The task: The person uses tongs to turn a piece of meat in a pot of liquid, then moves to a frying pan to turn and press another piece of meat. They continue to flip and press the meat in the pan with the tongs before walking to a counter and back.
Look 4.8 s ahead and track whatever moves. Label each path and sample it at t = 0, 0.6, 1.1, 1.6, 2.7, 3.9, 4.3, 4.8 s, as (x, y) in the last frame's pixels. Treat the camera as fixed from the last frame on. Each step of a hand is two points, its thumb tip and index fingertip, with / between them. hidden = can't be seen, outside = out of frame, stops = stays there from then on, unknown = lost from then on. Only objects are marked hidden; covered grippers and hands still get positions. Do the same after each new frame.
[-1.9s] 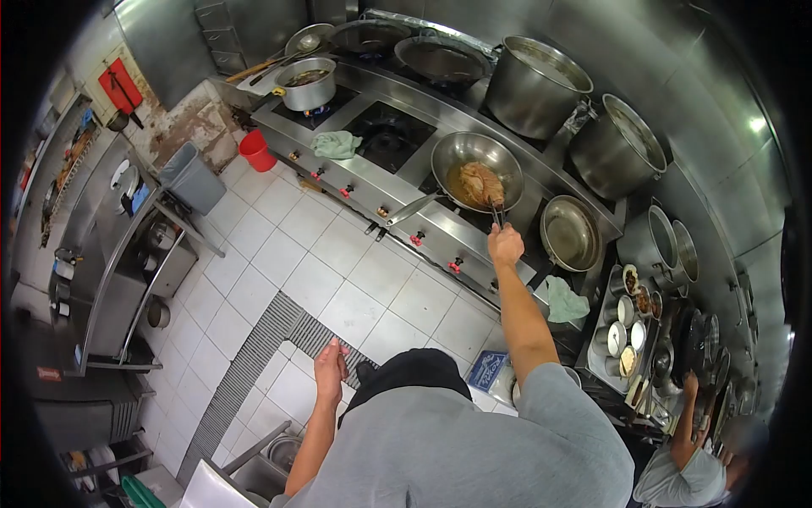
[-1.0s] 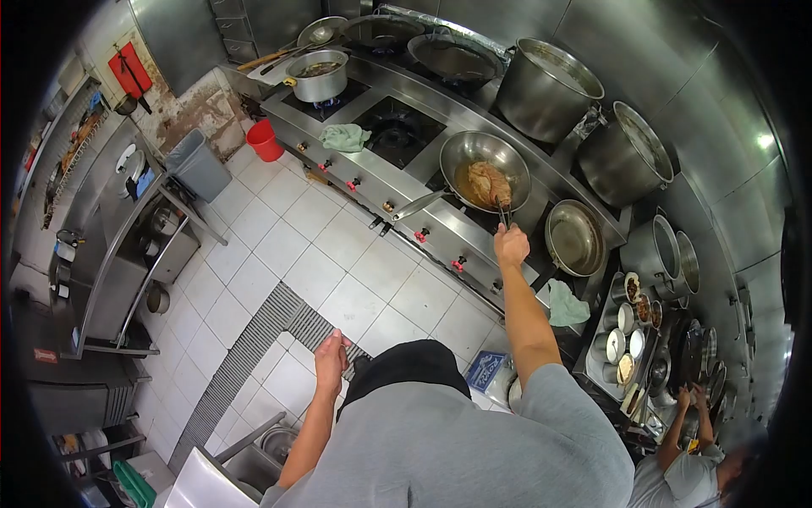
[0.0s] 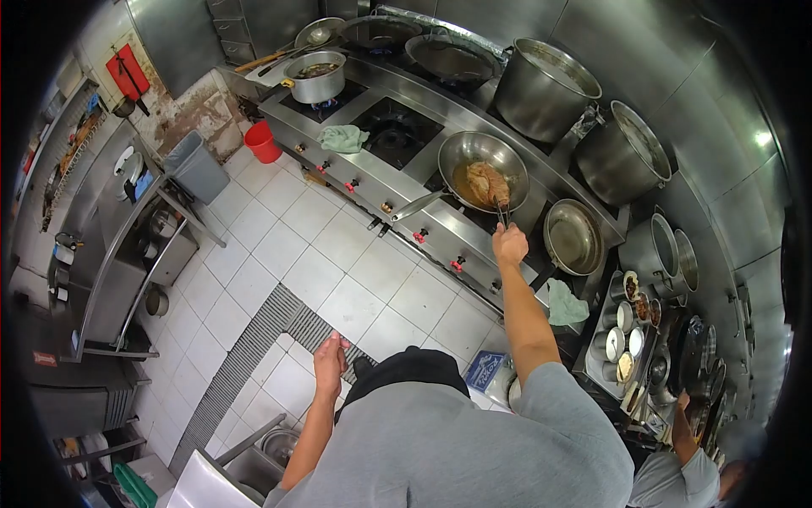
metal tongs: (502, 216) (503, 216) (504, 216) (504, 216) (504, 214) (499, 218) (501, 216) (521, 196)
right hand: (500, 224)/(508, 231) (501, 225)/(508, 231) (502, 225)/(508, 232) (501, 225)/(508, 232) (501, 223)/(509, 229) (499, 231)/(508, 230) (501, 229)/(510, 229) (524, 203)/(534, 205)

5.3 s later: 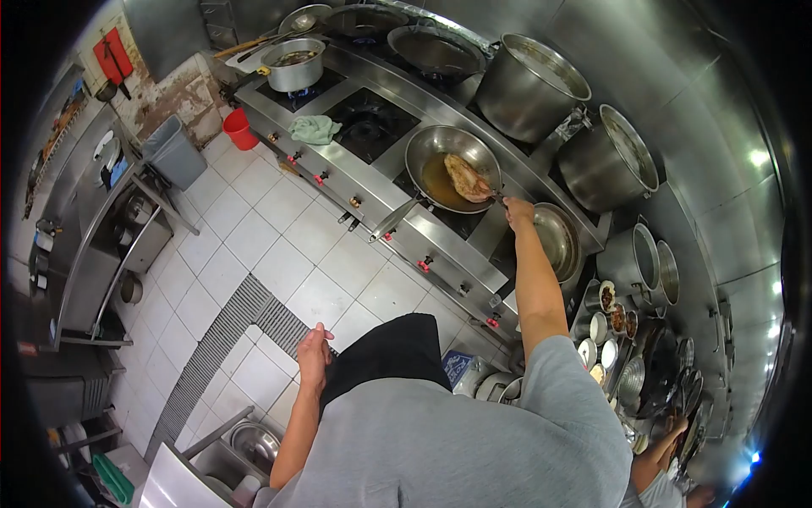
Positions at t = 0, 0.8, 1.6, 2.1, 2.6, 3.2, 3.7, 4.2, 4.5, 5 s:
metal tongs: (495, 196) (494, 202) (489, 209) (496, 204) (457, 182) (453, 180) (464, 186) (463, 212) (321, 258) (318, 282)
piece of meat: (467, 178) (454, 180) (458, 181) (464, 182) (450, 173) (449, 175) (459, 182) stops
left hand: (319, 326)/(330, 339) (284, 339)/(297, 350) (260, 340)/(272, 351) (279, 340)/(291, 353) (283, 339)/(296, 351) (278, 340)/(290, 352) (289, 330)/(300, 343) (363, 300)/(369, 303) (323, 287)/(331, 283) (323, 312)/(329, 313)
right hand: (503, 198)/(506, 203) (499, 202)/(503, 210) (491, 218)/(509, 217) (500, 215)/(509, 211) (462, 191)/(472, 193) (458, 188)/(469, 191) (469, 200)/(480, 198) (463, 235)/(460, 234) (336, 287)/(333, 280) (343, 298)/(336, 304)

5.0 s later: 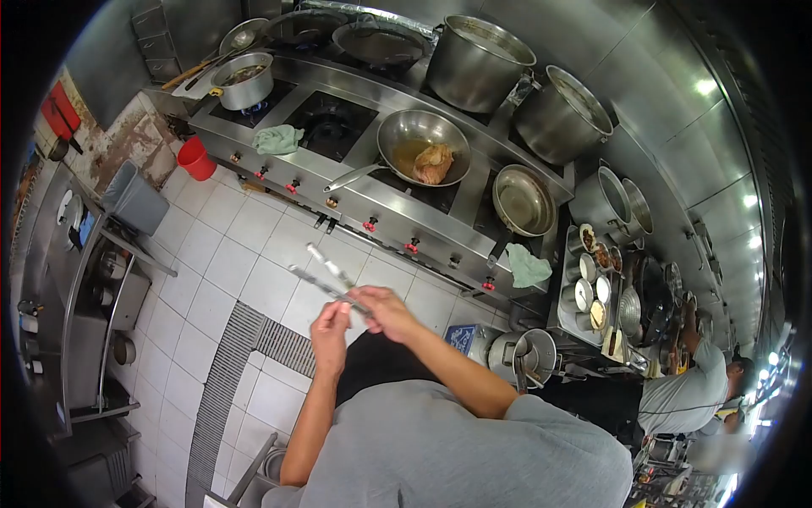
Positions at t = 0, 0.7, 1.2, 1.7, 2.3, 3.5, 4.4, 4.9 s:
metal tongs: (331, 279) (461, 163) (457, 162) (437, 140) (428, 138) (460, 106) (492, 325) (501, 418)
piece of meat: (433, 163) (434, 163) (435, 163) (419, 151) (407, 149) stops
left hand: (345, 307)/(350, 306) (352, 347)/(353, 345) (344, 355)/(344, 353) (343, 358)/(344, 356) (353, 357)/(354, 354) (318, 366)/(321, 364) (280, 404)/(277, 396) (275, 460)/(270, 447)
right hand: (360, 288)/(353, 296) (462, 161)/(472, 170) (462, 162)/(467, 168) (449, 146)/(460, 145) (441, 143)/(443, 132) (479, 115)/(482, 97) (491, 352)/(473, 347) (496, 437)/(481, 430)

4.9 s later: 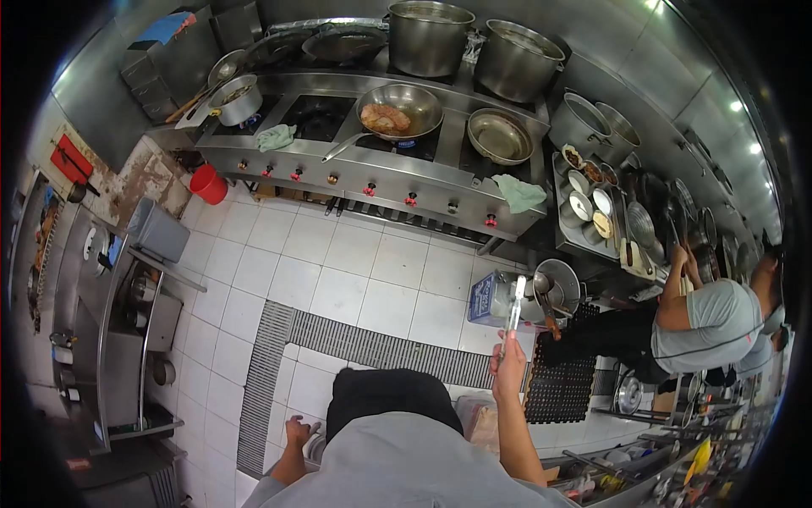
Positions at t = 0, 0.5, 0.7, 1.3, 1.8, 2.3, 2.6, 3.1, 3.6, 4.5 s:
metal tongs: (514, 312) (437, 308) (367, 315) (375, 283) (357, 256) (322, 213) (354, 226) (361, 248) (354, 267) (353, 265)
left hand: (308, 427)/(302, 414) (277, 385)/(275, 376) (269, 396)/(268, 389) (279, 369)/(279, 363) (325, 304)/(334, 300) (309, 245)/(316, 253) (325, 251)/(320, 263) (336, 280)/(334, 289) (335, 301)/(339, 308) (340, 304)/(345, 309)
right hand: (513, 333)/(498, 333) (435, 337)/(424, 338) (373, 347)/(375, 345) (377, 311)/(384, 310) (360, 279)/(367, 282) (317, 236)/(326, 239) (332, 236)/(345, 251) (343, 265)/(359, 275) (344, 290)/(356, 294) (348, 288)/(356, 290)

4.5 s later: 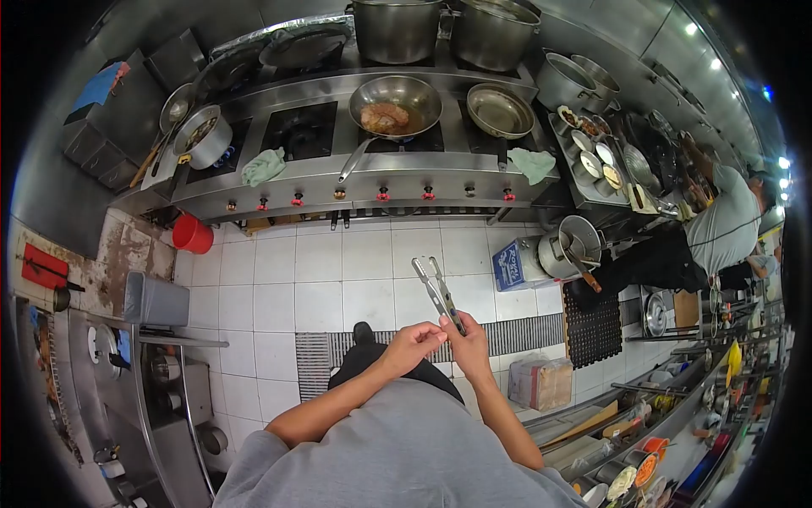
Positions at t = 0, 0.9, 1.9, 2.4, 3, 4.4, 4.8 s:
metal tongs: (438, 292) (381, 196) (356, 127) (387, 119) stops
left hand: (443, 337)/(445, 338) (330, 271)/(331, 267) (268, 326)/(270, 328) (260, 310)/(261, 313) (259, 314)/(260, 317) (253, 311)/(255, 313) (254, 309)/(256, 312)
right hand: (445, 318)/(447, 315) (375, 214)/(397, 218) (358, 130)/(375, 137) (391, 123)/(405, 133) (390, 124)/(405, 133) stops

